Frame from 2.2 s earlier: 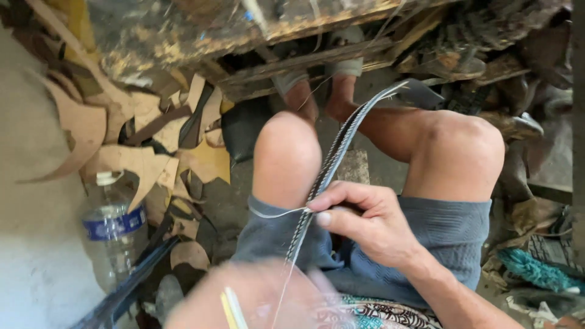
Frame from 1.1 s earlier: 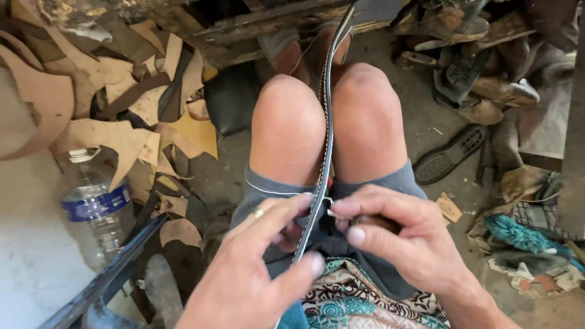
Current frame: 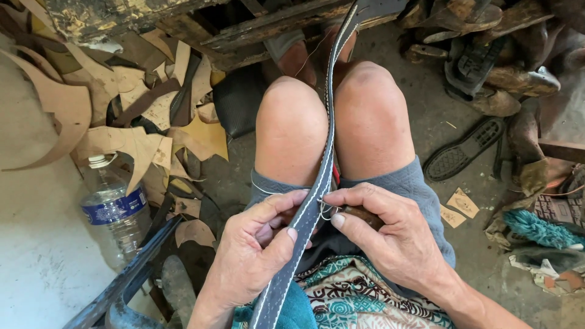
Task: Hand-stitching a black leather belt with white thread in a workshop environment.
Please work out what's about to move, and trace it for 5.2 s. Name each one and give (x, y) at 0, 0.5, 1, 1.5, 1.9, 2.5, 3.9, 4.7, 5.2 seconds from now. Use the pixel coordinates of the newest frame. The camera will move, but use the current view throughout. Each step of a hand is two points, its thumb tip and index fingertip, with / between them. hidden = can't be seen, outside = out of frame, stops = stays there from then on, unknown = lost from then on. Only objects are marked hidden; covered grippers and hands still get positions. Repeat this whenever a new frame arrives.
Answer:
black leather belt: (320, 187) (319, 187) (318, 187) (319, 185) (316, 182) (333, 188) (326, 189) stops
wooden-handled stitching awl: (359, 214) (358, 211) (357, 210) (356, 203) (348, 198) (368, 205) hidden hidden (369, 209)
white thread: (323, 209) (323, 211) (322, 211) (286, 192) (278, 191) (272, 187) (270, 183) (320, 200) (314, 198)
left hand: (297, 230)/(308, 195) (296, 230)/(308, 195) (296, 230)/(309, 194) (302, 233)/(312, 193) (302, 231)/(309, 191) (311, 210)/(317, 182) (307, 210)/(317, 192) (304, 223)/(313, 199) (295, 222)/(300, 199)
right hand: (337, 217)/(325, 201) (339, 214)/(326, 200) (338, 213)/(326, 201) (335, 209)/(326, 203) (329, 204)/(323, 198) (348, 215)/(346, 196) (334, 207)/(330, 202) (348, 208)/(343, 191) (361, 211)/(353, 182)

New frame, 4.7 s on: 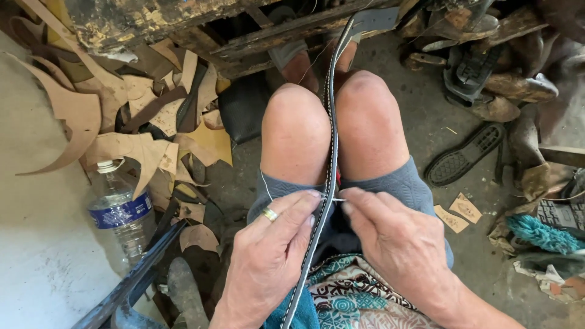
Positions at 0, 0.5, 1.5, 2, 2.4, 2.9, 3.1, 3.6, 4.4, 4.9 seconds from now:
black leather belt: (329, 190) (328, 190) (327, 190) (326, 199) (322, 192) (325, 190) (323, 190) (323, 190) (322, 191) (315, 190)
wooden-handled stitching awl: hidden (370, 207) (364, 220) (357, 267) (354, 213) (358, 210) (354, 212) (353, 213) (353, 200) (349, 199)
white thread: (323, 197) (317, 196) (315, 197) (325, 227) (289, 230) (298, 195) (295, 195) (293, 195) (294, 196) (286, 198)
left hand: (308, 218)/(317, 196) (300, 218)/(304, 196) (294, 216)/(295, 196) (302, 229)/(310, 211) (247, 270)/(263, 258) (302, 234)/(310, 203) (300, 232)/(309, 201) (300, 231)/(308, 200) (306, 241)/(318, 205) (302, 238)/(311, 201)
right hand: (349, 206)/(345, 190) (362, 208)/(354, 181) (349, 217)/(349, 188) (332, 257)/(322, 247) (335, 215)/(327, 206) (333, 210)/(330, 200) (330, 212)/(328, 204) (327, 212)/(326, 207) (332, 209)/(327, 211) (326, 209)/(324, 207)

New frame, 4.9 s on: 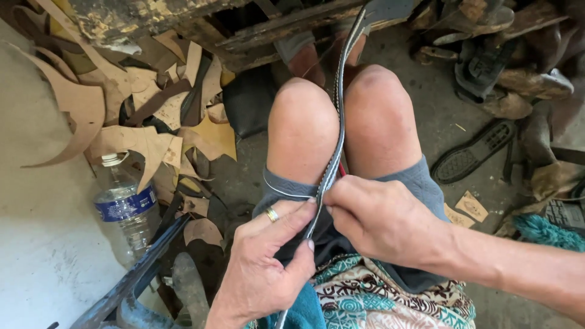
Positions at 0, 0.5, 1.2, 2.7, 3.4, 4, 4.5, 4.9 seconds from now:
black leather belt: (324, 187) (325, 185) (339, 198) (338, 195) (337, 193) (333, 201) (331, 195) (328, 194)
wooden-handled stitching awl: (357, 197) (353, 196) (372, 214) (381, 217) (372, 215) (370, 250) (362, 221) (360, 221)
white thread: (292, 195) (294, 192) (312, 220) (328, 203) (325, 200) (335, 223) (297, 199) (295, 200)
left hand: (309, 237)/(319, 199) (310, 240)/(319, 200) (290, 232)/(296, 235) (319, 214)/(325, 193) (316, 214)/(321, 194) (299, 246)/(309, 244) (318, 248)/(320, 208) (306, 233)/(314, 207)
right hand: (333, 207)/(331, 205) (328, 202)/(332, 203) (350, 218)/(346, 207) (373, 218)/(366, 192) (361, 213)/(356, 186) (343, 251)/(339, 238) (338, 225)/(335, 207) (336, 221)/(333, 209)

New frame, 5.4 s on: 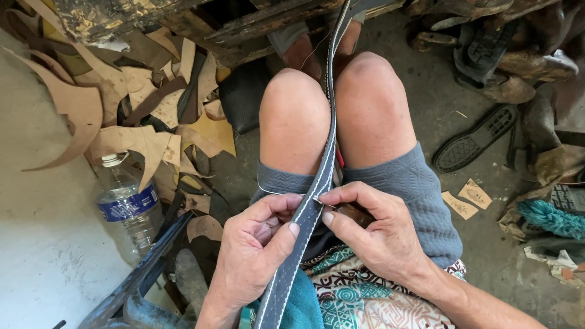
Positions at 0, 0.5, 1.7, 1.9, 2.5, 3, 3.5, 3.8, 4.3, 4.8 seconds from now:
black leather belt: (319, 187) (320, 188) (313, 188) (327, 189) (327, 194) (326, 193) (330, 195) (331, 195) (326, 193) (323, 192)
wooden-handled stitching awl: (352, 213) (354, 209) (345, 197) (360, 205) (363, 212) hidden hidden hidden (369, 210) (364, 215)
white thread: (287, 195) (290, 193) (285, 196) (302, 194) (294, 214) (258, 202) (319, 205) (259, 202) (319, 201) (315, 199)
left hand: (297, 225)/(305, 200) (301, 228)/(310, 202) (310, 238)/(309, 204) (289, 210)/(296, 182) (258, 228)/(266, 231) (303, 217)/(318, 195) (306, 222)/(320, 209) (312, 216)/(324, 204) (307, 214)/(313, 194) (300, 216)/(309, 200)
right hand: (326, 214)/(323, 204) (329, 213)/(326, 207) (331, 207)/(323, 206) (337, 209)/(338, 202) (339, 212)/(332, 208) (336, 208)/(335, 208) (341, 209)/(334, 199) (348, 207)/(344, 194) (360, 212)/(351, 186) (344, 220)/(338, 203)

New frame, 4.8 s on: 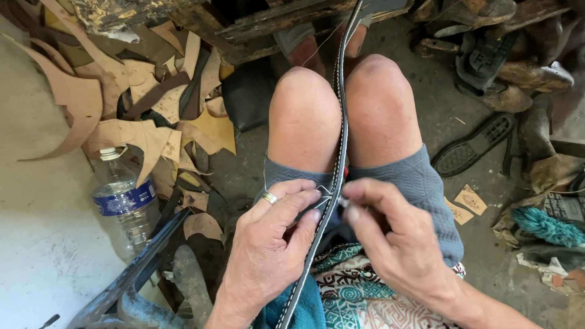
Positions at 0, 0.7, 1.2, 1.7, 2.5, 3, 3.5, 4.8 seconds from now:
black leather belt: (335, 188) (330, 189) (329, 188) (329, 189) (330, 192) (324, 187) (318, 183) (328, 185)
wooden-handled stitching awl: (373, 213) (353, 211) (364, 214) (364, 215) (362, 213) hidden hidden (363, 195)
white thread: (325, 196) (290, 204) (299, 188) (299, 189) (300, 189) (295, 189) (290, 189) (297, 184)
left hand: (310, 211)/(320, 196) (241, 237)/(255, 224) (309, 225)/(316, 199) (306, 223)/(313, 198) (314, 226)/(325, 200) (312, 226)/(320, 197) (308, 225)/(314, 199) (298, 220)/(311, 201)
right hand: (353, 217)/(348, 200) (337, 217)/(330, 201) (339, 213)/(337, 203) (338, 211)/(334, 202) (346, 209)/(335, 201) (338, 205)/(327, 199) (329, 207)/(326, 202) (341, 198)/(337, 198)

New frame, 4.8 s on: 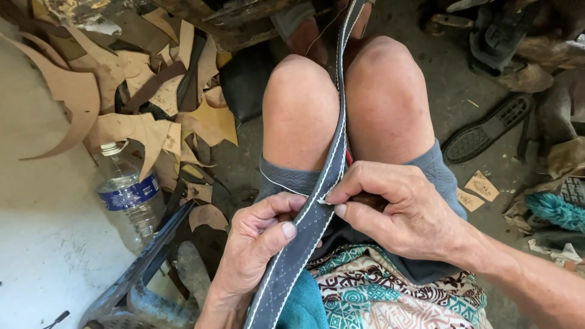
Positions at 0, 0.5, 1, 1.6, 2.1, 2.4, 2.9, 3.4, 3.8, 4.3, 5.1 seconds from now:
black leather belt: (325, 187) (327, 188) (333, 194) (333, 195) (325, 192) (321, 190) (349, 199) (338, 190) (335, 187) (335, 189) (318, 184)
wooden-handled stitching awl: (364, 200) (363, 200) (374, 200) (370, 196) (379, 202) (385, 206) (396, 213) (422, 203) (394, 229) (384, 229) hidden
white thread: (291, 189) (291, 189) (299, 192) (301, 194) (294, 195) (292, 193) (308, 195) (314, 193) (310, 192) (308, 192) (291, 180)
left hand: (293, 227)/(308, 204) (295, 230)/(310, 204) (313, 242)/(322, 208) (327, 246)/(331, 212) (319, 243)/(322, 210) (314, 241)/(317, 207) (340, 241)/(356, 230) (350, 250)/(336, 224) (335, 244)/(334, 229) (334, 243)/(334, 227) (325, 229)/(328, 186)
right hand: (339, 203)/(335, 204) (336, 205)/(333, 206) (348, 211)/(343, 209) (351, 211)/(343, 209) (345, 217)/(332, 203) (343, 209)/(330, 207) (372, 220)/(366, 214) (398, 211)/(393, 195) (368, 235)/(358, 214) (359, 227)/(350, 210) (337, 210)/(338, 204)

